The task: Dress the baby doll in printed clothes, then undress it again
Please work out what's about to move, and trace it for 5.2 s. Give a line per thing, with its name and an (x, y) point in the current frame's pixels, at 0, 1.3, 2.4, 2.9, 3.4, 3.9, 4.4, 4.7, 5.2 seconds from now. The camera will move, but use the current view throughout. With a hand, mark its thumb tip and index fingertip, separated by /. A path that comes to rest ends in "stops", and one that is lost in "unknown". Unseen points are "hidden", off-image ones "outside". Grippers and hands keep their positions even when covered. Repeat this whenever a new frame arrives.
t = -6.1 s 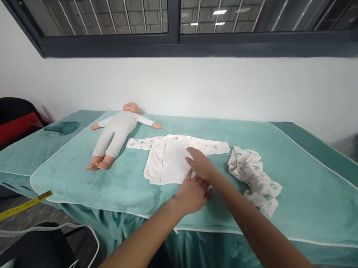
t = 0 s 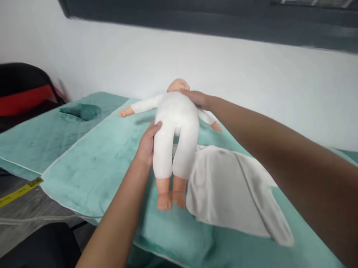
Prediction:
baby doll: (177, 119) (244, 183) (241, 185) (242, 185) (242, 179) (243, 177) (240, 177) (238, 177) (232, 176)
printed baby shirt: (229, 186) (229, 186) (207, 194) (207, 193) (205, 190) (205, 189) (208, 190) (213, 190) (230, 178)
right hand: (179, 92)/(181, 100) (199, 168)/(197, 160) (207, 167)/(208, 163) (231, 151)/(226, 151) (272, 167)/(270, 180) (287, 176)/(281, 175) unknown

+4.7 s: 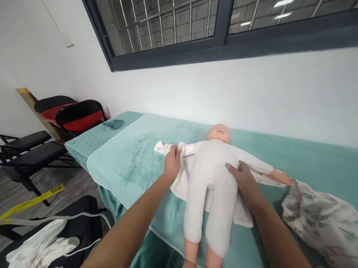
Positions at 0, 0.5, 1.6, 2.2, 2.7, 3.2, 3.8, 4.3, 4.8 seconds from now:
baby doll: (214, 168) (205, 166) (205, 167) (205, 167) (202, 165) (201, 164) (194, 158) (196, 160) (205, 168)
printed baby shirt: (183, 173) (188, 159) (196, 158) (194, 165) (192, 163) (192, 163) (223, 187) (240, 186) (230, 168)
left hand: (180, 150)/(182, 152) (194, 143)/(196, 148) (196, 171)/(201, 173) (176, 187)/(176, 189) (176, 185)/(180, 186) (241, 166)/(249, 164) (215, 154)/(223, 153) (229, 156)/(229, 151) (220, 145)/(226, 145)
right hand: (226, 163)/(234, 159) (221, 166)/(221, 160) (220, 168)/(218, 164) (221, 168)/(218, 166) (221, 172)/(219, 157) (223, 176)/(216, 170) (235, 168)/(241, 173) (256, 160)/(251, 161) (242, 191)/(223, 163)

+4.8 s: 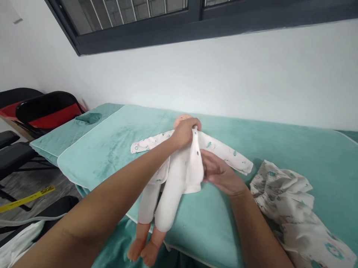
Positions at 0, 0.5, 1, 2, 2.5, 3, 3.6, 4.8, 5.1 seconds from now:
baby doll: (176, 158) (171, 158) (158, 164) (158, 164) (158, 163) (167, 143) (171, 155) stops
printed baby shirt: (193, 156) (175, 152) (159, 155) (159, 155) (158, 154) (167, 137) (172, 147) stops
printed baby pants: (291, 208) (291, 208) (291, 208) (300, 216) (301, 230) (301, 230) (320, 244) hidden hidden
left hand: (194, 133)/(200, 133) (180, 157)/(174, 150) (176, 169)/(176, 162) (153, 161)/(155, 152) (163, 159)/(166, 148) (170, 144)/(170, 137) (161, 158)/(165, 152) (139, 178)/(155, 167) (78, 161)/(133, 147)
right hand: (208, 177)/(195, 150) (200, 158)/(193, 156) (217, 149)/(215, 152) (272, 220)/(276, 201) (184, 161)/(191, 150) unknown

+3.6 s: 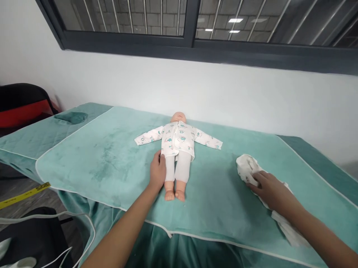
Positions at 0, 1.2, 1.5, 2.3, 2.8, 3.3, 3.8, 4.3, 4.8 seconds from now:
printed baby pants: (268, 194) (189, 195) (184, 190) (199, 212) (192, 222) (194, 216) (178, 213) (178, 212) (181, 192)
left hand: (163, 154)/(164, 150) (181, 153)/(181, 151) (176, 134)/(179, 134) (170, 146)/(170, 143) (190, 174)/(190, 162) (182, 193)/(185, 177) (183, 197)/(185, 190) (185, 188)/(184, 187) (188, 168)/(187, 164)
right hand: (246, 183)/(248, 183) (195, 146)/(196, 145) (177, 138)/(182, 138) (201, 122)/(200, 131) (188, 138)/(177, 143) (187, 156)/(178, 156) (188, 192)/(183, 188) (189, 190)/(184, 188) (198, 165)/(196, 169)

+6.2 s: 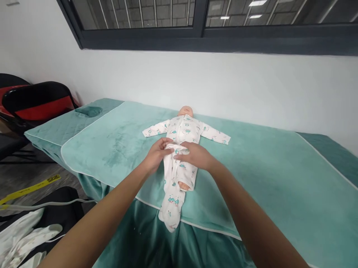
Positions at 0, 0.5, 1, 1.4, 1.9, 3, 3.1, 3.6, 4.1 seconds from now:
printed baby pants: (178, 177) (176, 171) (174, 176) (173, 174) (176, 172) (172, 189) (172, 189) (173, 177) (170, 178)
left hand: (177, 150)/(173, 142) (177, 148)/(179, 150) (178, 158)/(178, 163) (171, 153)/(174, 152) (178, 166)/(179, 165) (162, 183)/(161, 191) (162, 184)/(162, 191) (161, 169)/(160, 173) (162, 164)/(160, 163)
right hand: (179, 157)/(178, 149) (179, 151)/(181, 149) (178, 156)/(175, 154) (170, 158)/(167, 155) (178, 158)/(174, 155) (179, 173)/(175, 173) (179, 173)/(175, 172) (175, 166)/(174, 166) (174, 170)/(172, 165)

